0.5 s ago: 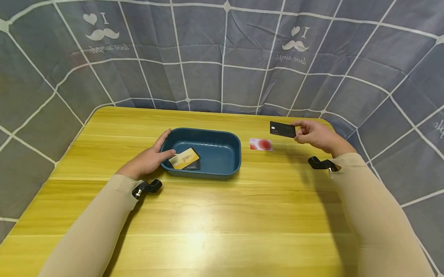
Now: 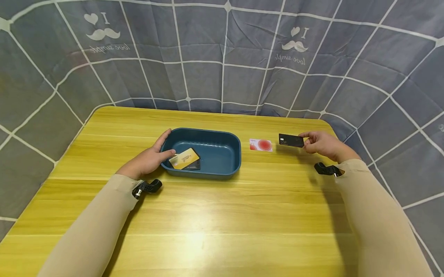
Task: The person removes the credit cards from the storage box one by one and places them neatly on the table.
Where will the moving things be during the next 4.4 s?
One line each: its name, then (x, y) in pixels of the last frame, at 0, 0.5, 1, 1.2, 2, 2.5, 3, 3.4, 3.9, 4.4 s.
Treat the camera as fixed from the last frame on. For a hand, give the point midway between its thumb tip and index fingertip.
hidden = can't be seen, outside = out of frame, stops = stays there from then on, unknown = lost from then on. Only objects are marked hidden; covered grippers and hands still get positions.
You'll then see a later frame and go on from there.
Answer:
black credit card: (291, 141) (289, 152) (286, 151) stops
right hand: (300, 142) (297, 152) (294, 150) (293, 149) stops

